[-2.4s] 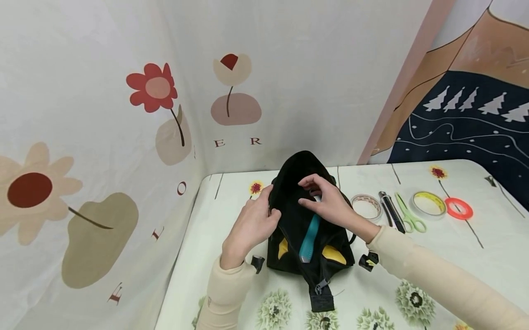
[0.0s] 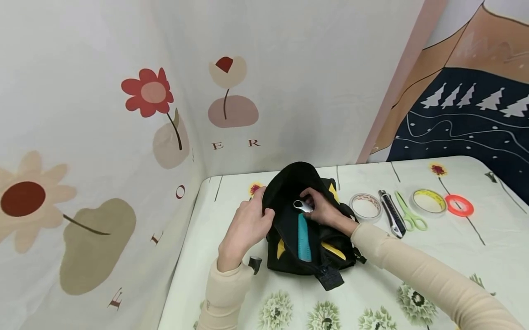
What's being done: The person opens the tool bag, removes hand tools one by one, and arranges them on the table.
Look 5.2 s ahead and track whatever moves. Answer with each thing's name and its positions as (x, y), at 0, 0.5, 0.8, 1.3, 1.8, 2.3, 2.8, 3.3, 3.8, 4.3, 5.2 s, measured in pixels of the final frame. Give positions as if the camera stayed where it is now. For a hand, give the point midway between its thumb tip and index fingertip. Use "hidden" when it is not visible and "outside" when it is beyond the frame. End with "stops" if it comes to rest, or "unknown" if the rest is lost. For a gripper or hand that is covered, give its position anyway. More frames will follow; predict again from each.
silver utility knife: (306, 207) (303, 211) (302, 208) (302, 203) (308, 195) (326, 182) (370, 181) (414, 183) (457, 186) (486, 192) (491, 206)
right hand: (296, 206) (292, 207) (291, 205) (291, 200) (296, 185) (315, 169) (361, 165) (407, 167) (455, 166) (480, 175) (487, 192)

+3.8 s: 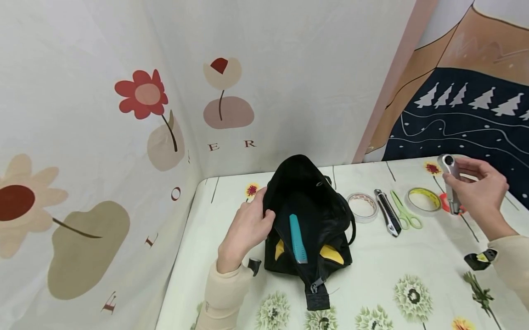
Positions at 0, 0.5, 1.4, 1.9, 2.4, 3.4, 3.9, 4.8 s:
silver utility knife: (451, 184) (479, 190) (485, 204) (477, 205) stops
right hand: (448, 165) (473, 173) (480, 190) (474, 193) (470, 193) (428, 165) (375, 172) (312, 182)

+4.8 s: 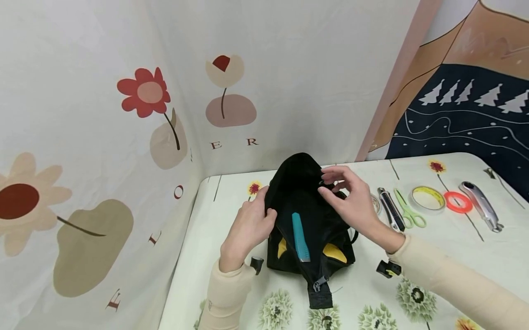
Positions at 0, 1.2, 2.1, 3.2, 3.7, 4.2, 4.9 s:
teal utility knife: (300, 237) (300, 237) (298, 236) (300, 229) (301, 222) (303, 217) (321, 195)
right hand: (315, 181) (284, 206) (282, 218) (285, 216) (283, 207) (286, 194) (310, 168)

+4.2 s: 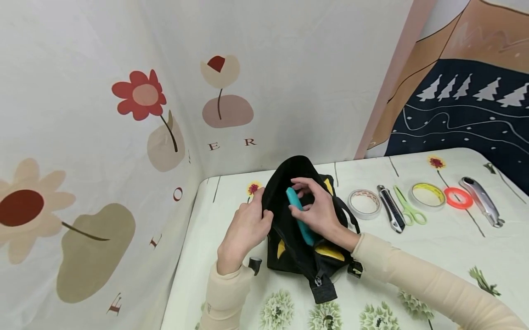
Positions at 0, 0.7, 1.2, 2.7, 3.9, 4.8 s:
teal utility knife: (301, 217) (318, 195) (348, 183) (476, 180) (506, 201) (498, 201)
right hand: (284, 194) (307, 168) (342, 156) (474, 150) (499, 176) (495, 183)

